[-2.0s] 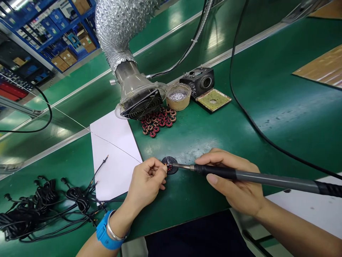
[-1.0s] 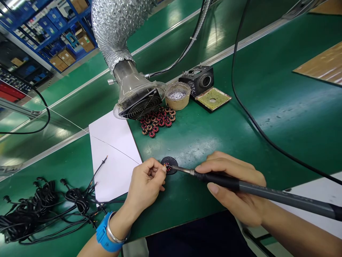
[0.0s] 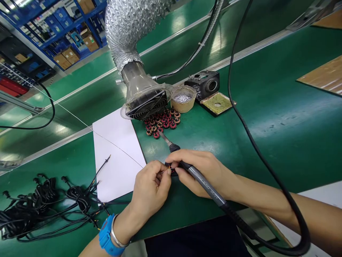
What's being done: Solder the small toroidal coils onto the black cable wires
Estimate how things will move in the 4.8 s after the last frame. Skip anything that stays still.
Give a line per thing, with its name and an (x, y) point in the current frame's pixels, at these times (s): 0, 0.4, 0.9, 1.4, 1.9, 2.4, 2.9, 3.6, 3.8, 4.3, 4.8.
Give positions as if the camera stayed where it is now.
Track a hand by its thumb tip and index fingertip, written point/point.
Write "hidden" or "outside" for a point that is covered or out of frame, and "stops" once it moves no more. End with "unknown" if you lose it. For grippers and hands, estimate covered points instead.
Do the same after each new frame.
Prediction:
soldering iron: (197, 175) (226, 181) (250, 194) (245, 194) (251, 195) (261, 184) (248, 193) (253, 195) (254, 195) (255, 192) (227, 125)
right hand: (181, 169)/(168, 164) (197, 169)/(184, 153) (221, 188)/(205, 177) (218, 188)/(201, 178) (222, 190)/(206, 177) (226, 179)/(213, 167) (219, 187)/(205, 177) (222, 189)/(208, 176) (223, 189)/(208, 176) (224, 187)/(209, 175) (205, 120)/(197, 108)

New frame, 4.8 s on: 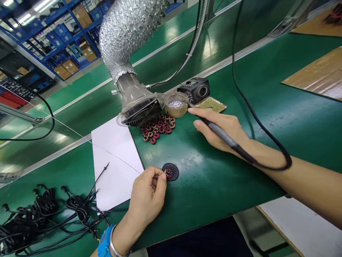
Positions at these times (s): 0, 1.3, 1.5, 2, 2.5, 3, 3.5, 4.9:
soldering iron: (216, 129) (174, 165) (172, 167) (173, 174) (174, 174) (173, 172) (176, 168) hidden
small toroidal coil: (168, 173) (157, 178) (154, 176) (158, 179) (162, 176) (166, 175) (167, 174) hidden
bundled black cable: (79, 207) (58, 218) (58, 218) (63, 212) (65, 211) (65, 211) (66, 211) (82, 221)
left hand: (165, 175)/(164, 181) (150, 183)/(153, 179) (147, 181)/(152, 178) (149, 184)/(154, 181) (152, 185)/(157, 184) (152, 183)/(157, 181) (152, 183)/(157, 179) (74, 227)/(81, 210)
right hand: (196, 125)/(188, 114) (159, 178)/(153, 169) (155, 172)/(151, 169) (159, 178)/(149, 174) (160, 179)/(151, 172) (163, 184)/(150, 174) (161, 180)/(150, 166) unknown

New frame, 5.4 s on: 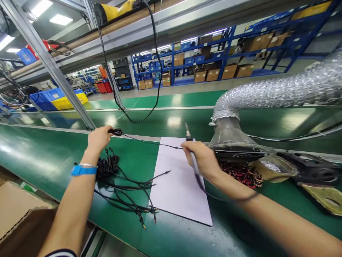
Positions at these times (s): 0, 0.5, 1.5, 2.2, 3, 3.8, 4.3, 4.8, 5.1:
soldering iron: (193, 158) (183, 149) (274, 189) (271, 199) (279, 245) (293, 236) (298, 247) outside outside
thin solder wire: hidden hidden (221, 164) (208, 162) (206, 162) (214, 163) (212, 167) stops
bundled black cable: (114, 132) (125, 142) (130, 139) stops
small toroidal coil: hidden hidden hidden (255, 188) (244, 226) (251, 224) (256, 223) (255, 222) (253, 221)
left hand: (112, 135)/(112, 131) (127, 142)/(125, 139) (248, 215)/(242, 226) (232, 208)/(230, 219) (237, 230)/(238, 214) (255, 215)/(242, 222) (246, 211)/(236, 221) (244, 227)/(244, 237) (246, 226)/(250, 235)
right hand: (187, 150)/(182, 150) (176, 145)/(177, 142) (261, 184)/(269, 180) (259, 194)/(264, 189) (262, 235)/(261, 232) (268, 221)/(272, 217) (277, 224)/(260, 209) (289, 243)/(277, 228) (283, 242)/(272, 233)

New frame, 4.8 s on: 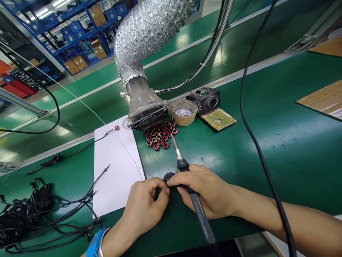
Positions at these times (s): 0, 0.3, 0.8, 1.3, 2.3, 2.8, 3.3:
soldering iron: (195, 200) (193, 198) (188, 188) (192, 190) (195, 185) (198, 187) (196, 177)
thin solder wire: (129, 153) (131, 153) (134, 150) (137, 147) hidden hidden (128, 173)
left hand: (166, 190)/(168, 197) (166, 189)/(171, 192) (165, 192)/(166, 185) (164, 185)/(169, 185) (164, 185)/(169, 185) (129, 198)/(137, 196) (166, 197)/(164, 193)
right hand: (185, 189)/(173, 188) (185, 188)/(175, 189) (177, 177)/(171, 176) (184, 181)/(169, 174) (185, 175)/(175, 170) (184, 181)/(179, 173) (189, 173)/(178, 166)

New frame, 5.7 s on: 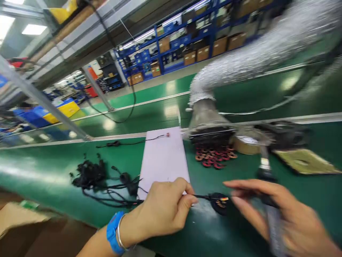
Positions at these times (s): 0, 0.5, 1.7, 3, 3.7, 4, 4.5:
soldering iron: (273, 218) (277, 213) (258, 207) (254, 213) (246, 217) (253, 207) (287, 225)
thin solder wire: (181, 170) (181, 170) (181, 170) (180, 156) (177, 160) (174, 159) (174, 154)
bundled black cable: (129, 183) (139, 179) stops
left hand: (188, 197)/(190, 200) (212, 188)/(216, 191) (214, 198)/(217, 200) (225, 206)/(217, 213) (216, 202)/(216, 203) (219, 197)/(215, 204) (216, 192)/(213, 198)
right hand: (236, 202)/(234, 185) (240, 194)/(242, 185) (229, 196)/(228, 184) (226, 201)/(224, 193) (225, 196)/(217, 191) (228, 195)/(222, 184) (251, 199)/(241, 180)

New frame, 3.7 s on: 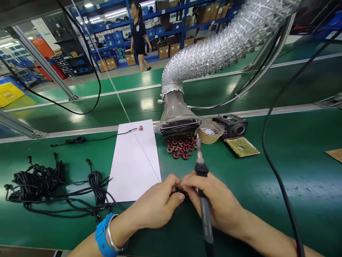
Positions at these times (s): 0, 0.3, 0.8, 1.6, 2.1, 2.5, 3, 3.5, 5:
soldering iron: (205, 207) (209, 196) (234, 209) (261, 201) (260, 200) (259, 207) (257, 229) (260, 228) (211, 214)
thin solder wire: (147, 157) (146, 155) (148, 149) (150, 148) (152, 149) (152, 150) (153, 149) (153, 150) (153, 154)
bundled black cable: (97, 186) (98, 185) (100, 184) (105, 182) (107, 181) (108, 181) (109, 180) stops
left hand: (181, 195)/(181, 196) (183, 190)/(180, 196) (181, 184)/(179, 190) (179, 182)/(178, 188) (180, 183)/(178, 189) (181, 182)/(179, 188) (181, 181)/(179, 188) (181, 181)/(179, 188) (184, 184)/(179, 195)
right hand: (189, 188)/(182, 185) (191, 187)/(186, 178) (209, 188)/(202, 173) (222, 188)/(219, 186) (221, 188)/(218, 186) (222, 194)/(219, 189) (222, 208)/(216, 198) (225, 209)/(217, 198) (194, 193)/(182, 184)

